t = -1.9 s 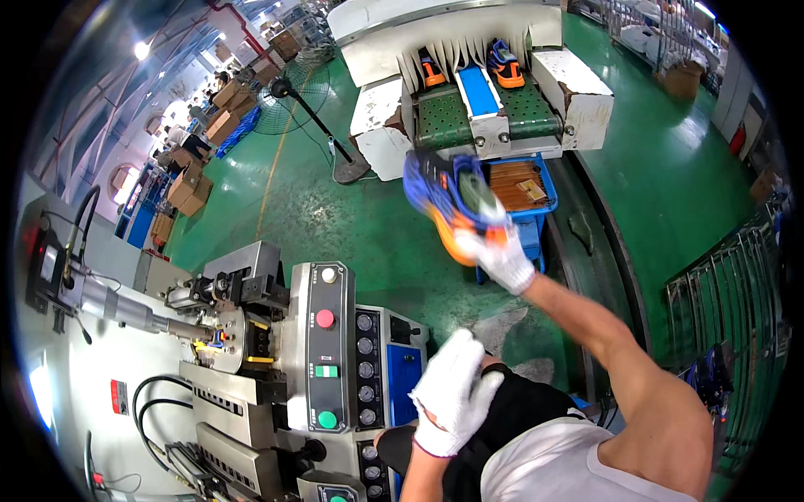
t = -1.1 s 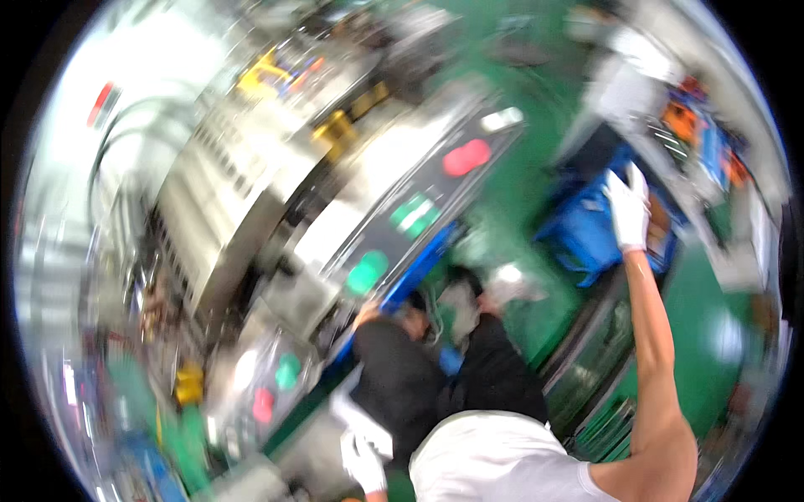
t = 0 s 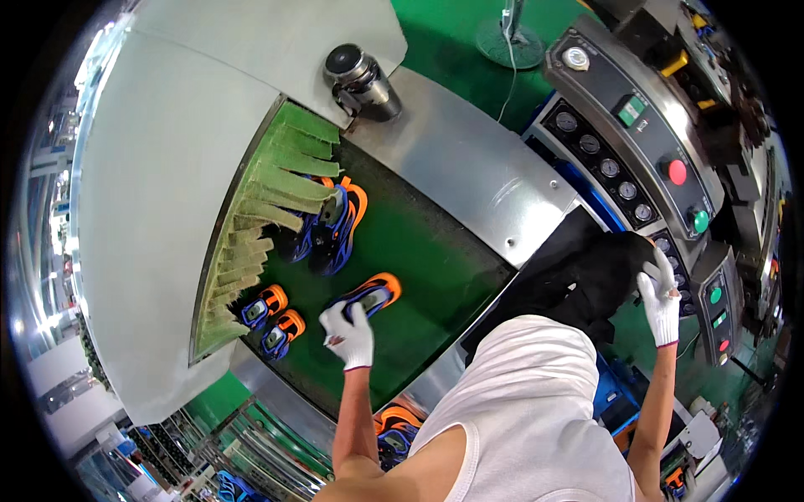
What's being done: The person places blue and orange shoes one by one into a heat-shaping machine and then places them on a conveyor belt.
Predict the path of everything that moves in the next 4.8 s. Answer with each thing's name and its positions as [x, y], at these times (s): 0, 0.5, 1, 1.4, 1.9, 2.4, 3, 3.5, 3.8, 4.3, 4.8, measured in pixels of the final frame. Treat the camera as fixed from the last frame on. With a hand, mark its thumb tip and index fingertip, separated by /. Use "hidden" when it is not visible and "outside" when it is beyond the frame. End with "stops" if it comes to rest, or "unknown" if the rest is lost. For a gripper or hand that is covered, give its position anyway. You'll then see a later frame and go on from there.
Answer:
blue and orange shoe: [364, 299] [651, 223] [651, 368] [640, 364] [712, 358] [762, 229] [770, 225] stops
blue and orange shoe: [775, 246] [775, 246] [775, 246] [755, 211] [770, 303] [658, 267] [660, 259] [652, 289] [688, 416] outside outside
left hand: [350, 306]/[341, 306] [639, 270]/[651, 261] [765, 249]/[772, 229] [769, 206]/[770, 200] [776, 265]/[782, 267] [619, 269]/[631, 273] [616, 271]/[636, 270] [640, 272]/[650, 274] [673, 409]/[682, 414] [610, 428]/[627, 429] [567, 239]/[557, 235]
right hand: [640, 279]/[654, 252] [630, 271]/[646, 253] [636, 380]/[630, 370] [623, 376]/[619, 374] [695, 365]/[696, 361] [767, 227]/[764, 235] [759, 233]/[767, 239] [675, 287]/[704, 285] [622, 386]/[652, 406] outside [615, 491]/[608, 497]

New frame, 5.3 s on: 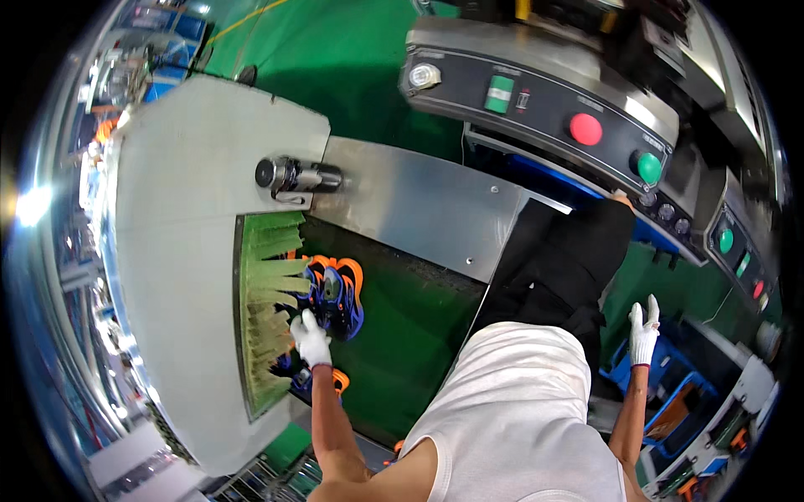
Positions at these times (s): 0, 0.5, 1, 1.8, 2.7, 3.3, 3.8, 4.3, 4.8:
blue and orange shoe: [342, 297] [398, 280] [572, 244] [629, 268] outside outside outside outside hidden
blue and orange shoe: outside outside outside outside [378, 206] [381, 203] [393, 219] [661, 330] [721, 451]
left hand: [309, 312]/[306, 318] [373, 282]/[366, 276] [578, 86]/[575, 34] outside [390, 238]/[377, 221] [393, 220]/[374, 204] [388, 212]/[383, 209] [650, 300]/[653, 298] [648, 434]/[676, 442]
right hand: [638, 307]/[652, 296] [461, 310]/[454, 254] [587, 289]/[584, 261] [633, 324]/[643, 277] outside outside [578, 190]/[590, 141] [567, 347]/[628, 301] [709, 421]/[711, 425]

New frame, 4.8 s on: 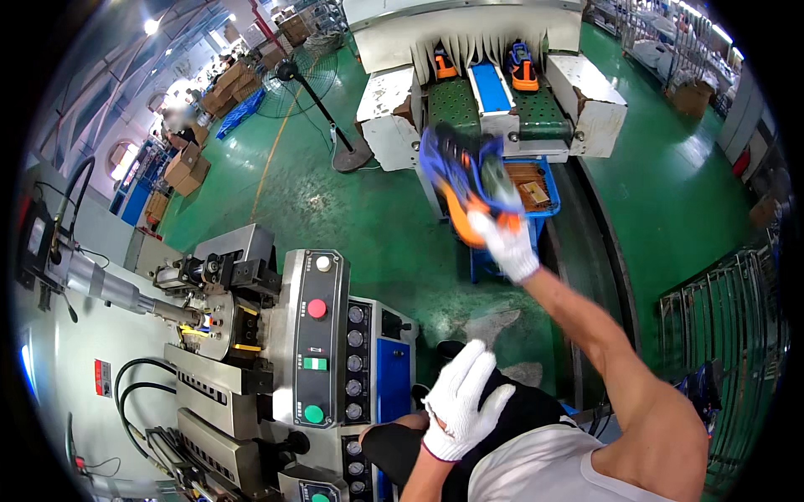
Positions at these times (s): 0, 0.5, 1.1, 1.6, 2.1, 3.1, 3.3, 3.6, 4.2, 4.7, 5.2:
blue and orange shoe: [201, 311] [201, 311] [201, 311] [201, 311] [201, 311] [201, 311] [236, 333] [230, 332] [385, 496] [383, 495] [396, 499]
blue and orange shoe: [470, 183] [462, 86] [461, 76] stops
blue and orange shoe: hidden hidden outside outside outside [462, 376] [453, 365] [436, 364] [231, 327] [243, 328] [229, 346]
left hand: [505, 387]/[489, 354] [445, 446]/[427, 437] outside outside outside [232, 339]/[216, 342] [218, 331]/[212, 326] [200, 339]/[191, 333] [420, 497]/[412, 486] outside/[403, 490] [414, 493]/[405, 481]
right hand: [472, 220]/[476, 196] [450, 103]/[480, 96] [427, 391]/[411, 369] [404, 416]/[380, 402] outside [494, 391]/[482, 379] [485, 384]/[472, 373] [461, 381]/[450, 363] [225, 335]/[243, 316] [244, 346]/[245, 320] [349, 436]/[320, 404]

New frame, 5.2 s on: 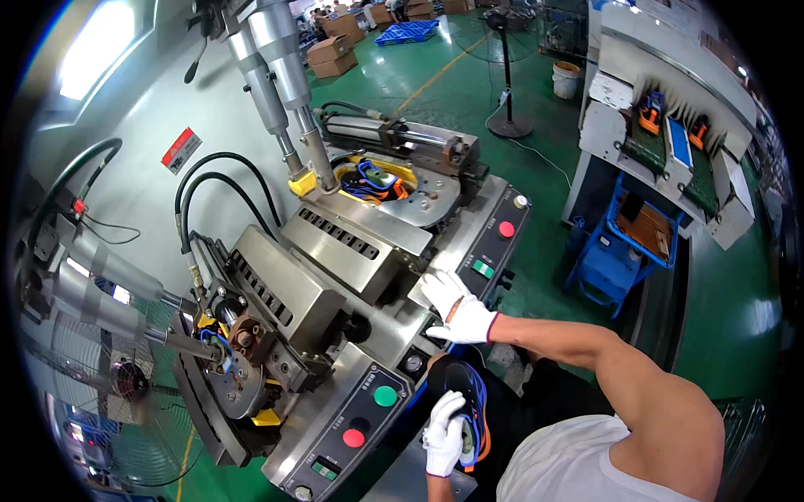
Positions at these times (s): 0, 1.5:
left hand: [458, 419]/[461, 401] [445, 479]/[436, 475]
right hand: [430, 331]/[424, 285] [663, 197]/[668, 196]

